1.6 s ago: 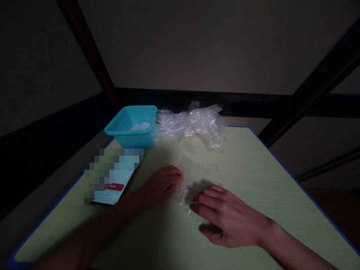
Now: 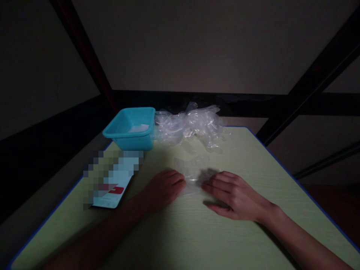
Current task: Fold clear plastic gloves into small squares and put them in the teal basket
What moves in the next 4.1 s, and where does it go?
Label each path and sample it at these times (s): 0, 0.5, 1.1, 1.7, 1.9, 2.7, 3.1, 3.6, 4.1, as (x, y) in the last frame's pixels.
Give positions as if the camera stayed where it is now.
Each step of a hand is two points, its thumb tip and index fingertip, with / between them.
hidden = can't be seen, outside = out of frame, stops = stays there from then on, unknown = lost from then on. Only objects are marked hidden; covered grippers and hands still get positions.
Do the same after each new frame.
clear plastic glove: (194, 177) (196, 179) (209, 188) (199, 195) (193, 186) (190, 177) (193, 179) (195, 181) (196, 178)
left hand: (182, 186)/(184, 187) (186, 193)/(189, 193) (179, 184)/(183, 189) (179, 177)/(175, 179) (174, 170)/(172, 173) (175, 176)/(181, 167) (178, 179)/(182, 177) (176, 186)/(185, 172) (187, 196)/(194, 179)
right hand: (207, 206)/(200, 190) (203, 196)/(196, 195) (226, 188)/(224, 199) (214, 174)/(213, 171) (218, 168)/(217, 164) (203, 202)/(195, 189) (208, 196)/(202, 188) (213, 190)/(207, 185) (207, 211)/(206, 200)

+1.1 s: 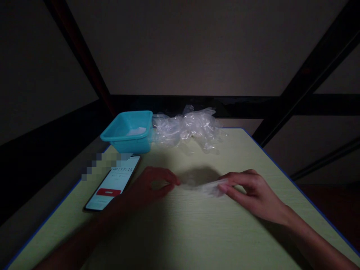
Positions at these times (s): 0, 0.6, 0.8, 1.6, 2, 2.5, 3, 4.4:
clear plastic glove: (202, 187) (195, 196) (189, 187) (186, 178) (189, 180) (191, 182) (192, 179) (189, 171)
left hand: (174, 185)/(178, 189) (175, 178)/(171, 180) (170, 171)/(169, 175) (171, 177)/(177, 169) (175, 180)/(179, 178) (173, 187)/(182, 173) (183, 197)/(190, 180) (180, 190)/(182, 194)
right hand: (219, 187)/(218, 198) (209, 174)/(209, 171) (213, 168)/(212, 165) (198, 202)/(191, 190) (203, 196)/(197, 188) (208, 190)/(203, 185) (202, 211)/(202, 200) (198, 200)/(191, 186)

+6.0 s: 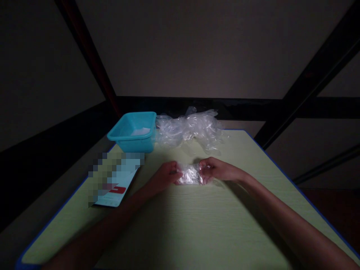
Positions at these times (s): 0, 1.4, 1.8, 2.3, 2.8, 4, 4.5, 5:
clear plastic glove: (191, 175) (193, 175) (199, 174) stops
left hand: (182, 175)/(180, 174) (187, 196)/(191, 174) stops
right hand: (198, 176)/(202, 176) (207, 184)/(202, 174) (219, 181)/(214, 169) (222, 182)/(216, 171) (220, 181)/(219, 169) (219, 176)/(222, 169) (220, 179)/(223, 171) (222, 182)/(223, 175)

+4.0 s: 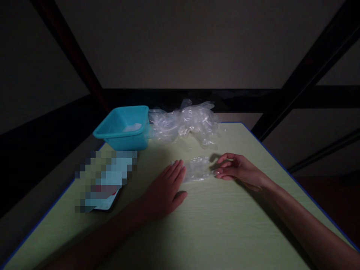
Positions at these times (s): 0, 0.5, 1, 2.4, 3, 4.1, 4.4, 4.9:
left hand: (184, 193)/(187, 171) (184, 193)/(186, 170) (184, 193)/(186, 170) (190, 200)/(197, 177) (190, 200)/(197, 179) (190, 201)/(197, 177) (190, 202)/(196, 178) (188, 201)/(195, 182)
right hand: (215, 172)/(218, 163) (217, 174)/(220, 166) (219, 177)/(220, 170) (215, 171)/(219, 164) (217, 173)/(220, 168) (198, 201)/(198, 171) (203, 198)/(204, 168) (175, 197)/(180, 165)

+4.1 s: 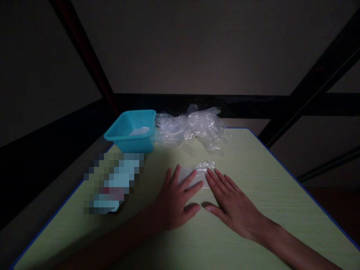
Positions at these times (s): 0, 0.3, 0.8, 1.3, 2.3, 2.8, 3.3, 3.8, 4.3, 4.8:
clear plastic glove: (200, 176) (201, 177) (201, 173) (198, 177) (197, 177) (194, 177) (193, 180) (196, 183) (198, 195) (196, 197)
left hand: (196, 208)/(203, 183) (196, 208)/(203, 184) (194, 207)/(201, 188) (195, 208)/(203, 185) (192, 209)/(188, 177) (187, 199)/(187, 172) (180, 192)/(186, 175) (180, 191)/(188, 190) (184, 191)/(193, 186) (194, 187)/(195, 188)
right hand: (204, 208)/(204, 177) (209, 205)/(211, 174) (181, 202)/(186, 170) (196, 189)/(199, 166) (199, 188)/(204, 164) (196, 198)/(194, 185) (192, 198)/(190, 198) (202, 202)/(194, 198) (203, 200)/(196, 204) (198, 187)/(195, 193)

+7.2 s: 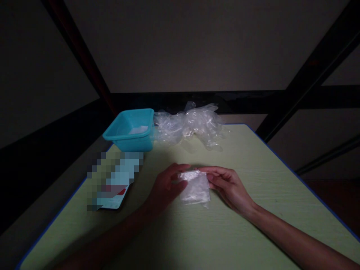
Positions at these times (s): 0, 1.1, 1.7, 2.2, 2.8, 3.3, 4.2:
clear plastic glove: (195, 188) (199, 203) (192, 183) (193, 182) (192, 185) (192, 191) (192, 190)
left hand: (190, 183)/(191, 170) (196, 189)/(192, 195) (188, 173)/(187, 177) (192, 177)/(190, 182) (189, 177)/(183, 171) (189, 180)/(187, 178) (188, 180)/(186, 179)
right hand: (205, 176)/(200, 171) (200, 182)/(196, 176) (198, 192)/(192, 170) (198, 189)/(195, 166) (198, 192)/(194, 165) (196, 196)/(191, 171) (197, 194)/(196, 174)

